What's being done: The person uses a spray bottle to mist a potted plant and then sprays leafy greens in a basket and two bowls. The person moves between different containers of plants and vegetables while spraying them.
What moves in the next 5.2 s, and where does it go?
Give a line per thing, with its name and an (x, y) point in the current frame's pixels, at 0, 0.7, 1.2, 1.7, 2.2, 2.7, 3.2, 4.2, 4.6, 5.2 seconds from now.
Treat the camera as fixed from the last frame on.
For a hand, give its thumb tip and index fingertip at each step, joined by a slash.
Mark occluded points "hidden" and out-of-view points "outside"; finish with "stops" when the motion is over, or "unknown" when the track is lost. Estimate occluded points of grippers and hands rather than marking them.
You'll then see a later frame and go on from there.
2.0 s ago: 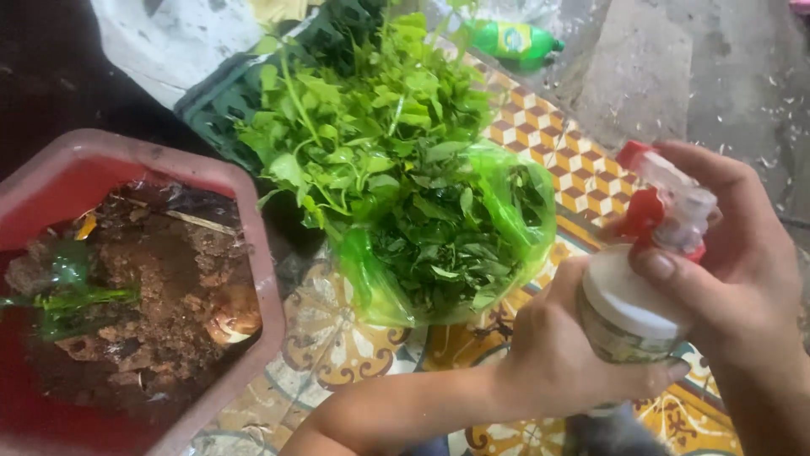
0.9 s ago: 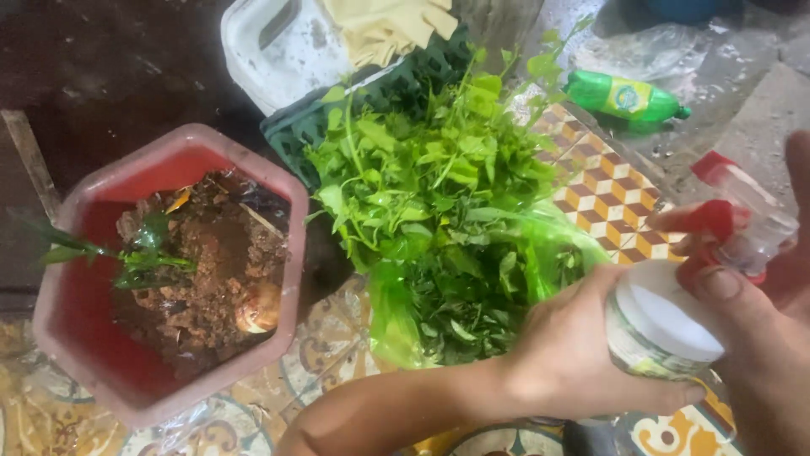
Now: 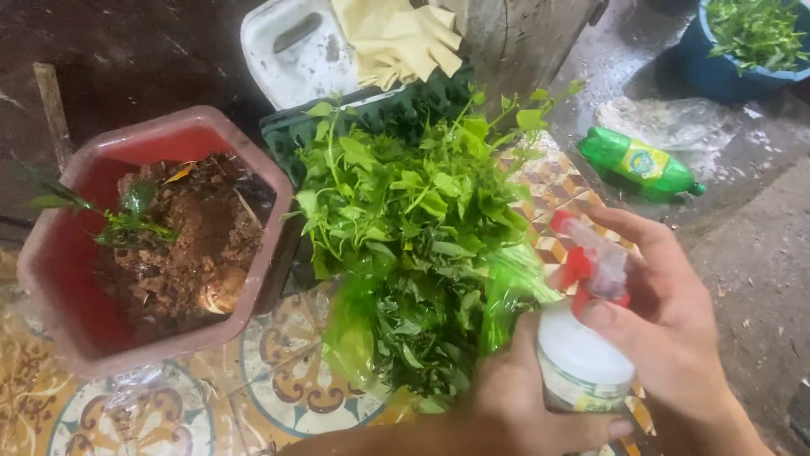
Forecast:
white spray bottle with red trigger: (585, 348) (467, 376) (445, 373) (428, 376) (392, 334) (324, 352) (318, 368) (363, 354) (372, 352) (377, 366)
left hand: (612, 428)/(569, 311) (489, 440)/(463, 340) (475, 441)/(450, 341) (447, 433)/(434, 335) (404, 378)/(365, 279) (305, 307)/(305, 272) (297, 350)/(299, 323) (358, 329)/(354, 274) (372, 327)/(370, 289) (374, 347)/(374, 322)
right hand: (585, 314)/(595, 212) (459, 333)/(479, 226) (428, 333)/(446, 233) (422, 330)/(437, 262) (375, 423)/(401, 323) (329, 435)/(352, 322) (331, 446)/(351, 335) (368, 434)/(389, 326) (374, 432)/(395, 330) (379, 438)/(388, 339)

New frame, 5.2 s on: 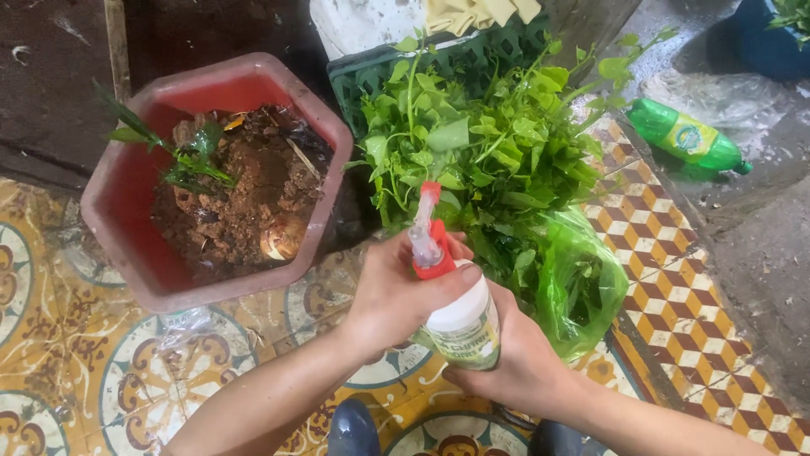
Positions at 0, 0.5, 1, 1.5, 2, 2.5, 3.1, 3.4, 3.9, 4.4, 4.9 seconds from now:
white spray bottle with red trigger: (457, 304) (466, 336) (455, 335) (448, 334) (438, 323) (434, 318) (428, 305) (428, 303) (413, 289) (451, 312) (476, 324)
left hand: (466, 280)/(462, 258) (483, 315)/(478, 279) (467, 306)/(456, 277) (453, 299)/(439, 272) (438, 292)/(425, 271) (433, 287)/(416, 279) (423, 275)/(410, 249) (425, 272)/(414, 266) (422, 252)/(403, 241) (461, 285)/(445, 255) (495, 293)/(480, 272)
right hand: (453, 374)/(460, 283) (461, 399)/(472, 332) (456, 404)/(460, 331) (455, 402)/(458, 330) (448, 389)/(444, 322) (448, 383)/(442, 314) (440, 371)/(436, 303) (441, 367)/(436, 296) (417, 355)/(428, 286) (453, 380)/(458, 308) (467, 385)/(478, 311)

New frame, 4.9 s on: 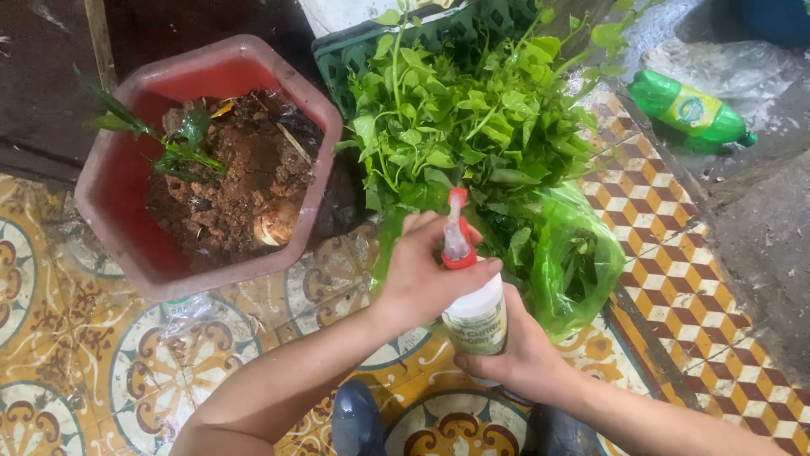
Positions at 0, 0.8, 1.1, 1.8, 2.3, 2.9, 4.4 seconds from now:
white spray bottle with red trigger: (472, 301) (488, 302) (494, 305) (514, 302) (524, 308) (506, 329) (474, 321)
left hand: (489, 269)/(473, 248) (517, 275)/(500, 243) (525, 281)/(508, 260) (558, 276)/(541, 251) (575, 284)/(543, 266) (538, 307)/(521, 278) (492, 319)/(472, 251)
right hand: (464, 361)/(474, 290) (471, 364)/(483, 293) (473, 363)/(487, 290) (482, 360)/(500, 287) (488, 363)/(511, 299) (483, 379)/(493, 314) (463, 383)/(468, 296)

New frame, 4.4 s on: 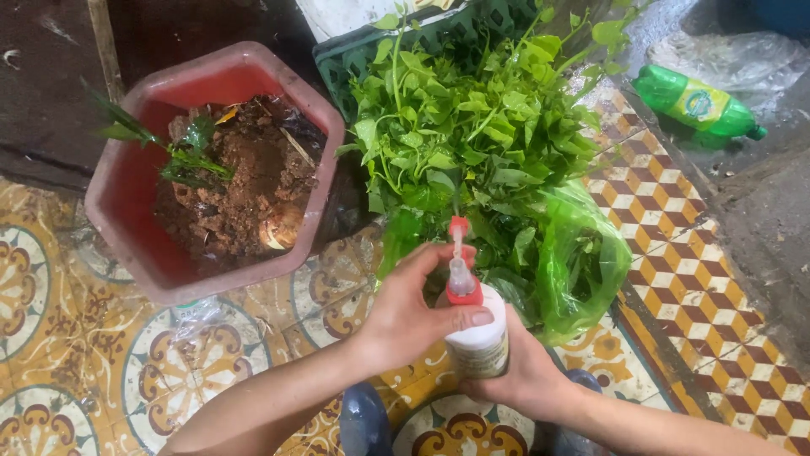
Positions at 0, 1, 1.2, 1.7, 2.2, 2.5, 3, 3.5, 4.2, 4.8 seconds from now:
white spray bottle with red trigger: (476, 324) (472, 319) (476, 310) (487, 301) (524, 245) (504, 255) (542, 284) (567, 276) (613, 219) hidden
left hand: (492, 323)/(472, 255) (479, 309)/(466, 247) (475, 305)/(467, 235) (495, 292)/(479, 221) (515, 317)/(485, 204) (517, 350)/(500, 247) (550, 373)/(526, 286) (564, 367)/(536, 281) (630, 340)/(592, 253) unknown
right hand: (466, 386)/(470, 299) (467, 381)/(464, 280) (469, 375)/(471, 274) (473, 358)/(483, 255) (491, 317)/(505, 235) (505, 324)/(498, 233) (555, 232)/(542, 174) (590, 229)/(576, 196) (634, 132)/(607, 94) unknown

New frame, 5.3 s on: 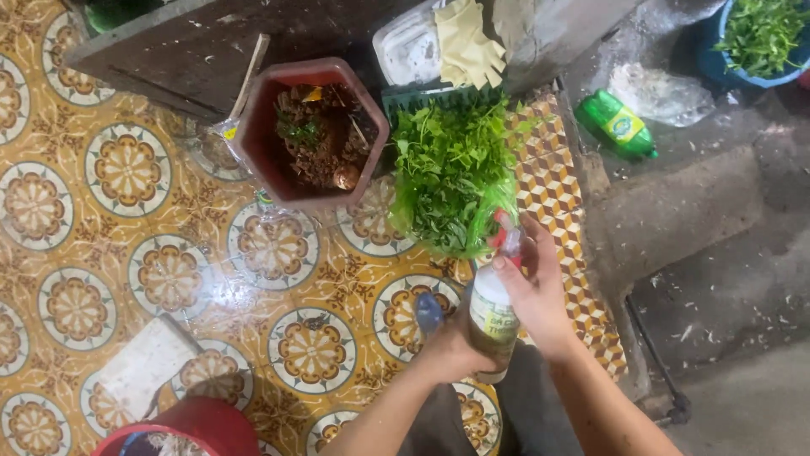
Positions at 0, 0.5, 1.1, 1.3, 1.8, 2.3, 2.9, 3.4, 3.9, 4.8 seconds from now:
white spray bottle with red trigger: (494, 301) (517, 304) (669, 303) (740, 294) outside outside outside outside outside outside
left hand: (500, 366)/(481, 294) (513, 366)/(497, 315) (681, 356)/(639, 323) (744, 347)/(688, 308) outside outside outside outside outside outside
right hand: (496, 264)/(521, 215) (528, 269)/(540, 241) (685, 264)/(676, 227) (784, 254)/(755, 209) outside outside outside outside outside outside

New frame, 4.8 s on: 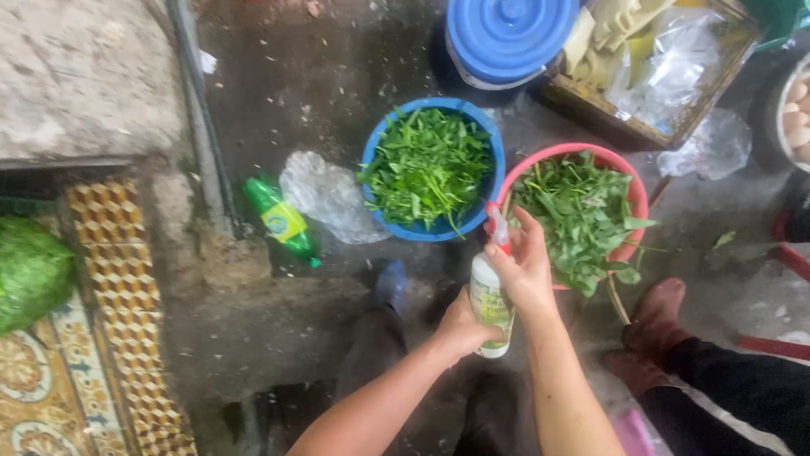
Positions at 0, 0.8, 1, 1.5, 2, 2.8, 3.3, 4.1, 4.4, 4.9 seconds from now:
white spray bottle with red trigger: (491, 285) (490, 240) (480, 229) (455, 243) (438, 238) (435, 246) (441, 243) (447, 244) stops
left hand: (510, 336)/(491, 296) (492, 270)/(496, 240) (482, 260)/(484, 232) (448, 270)/(467, 243) (435, 264)/(450, 236) (432, 272)/(447, 254) (435, 271)/(453, 245) (441, 270)/(460, 248) stops
right hand: (486, 249)/(517, 211) (485, 223)/(500, 189) (479, 215)/(501, 182) (453, 224)/(468, 185) (435, 220)/(447, 189) (428, 232)/(442, 197) (435, 229)/(453, 187) (443, 226)/(466, 189) (448, 227)/(471, 190) (449, 228)/(470, 197)

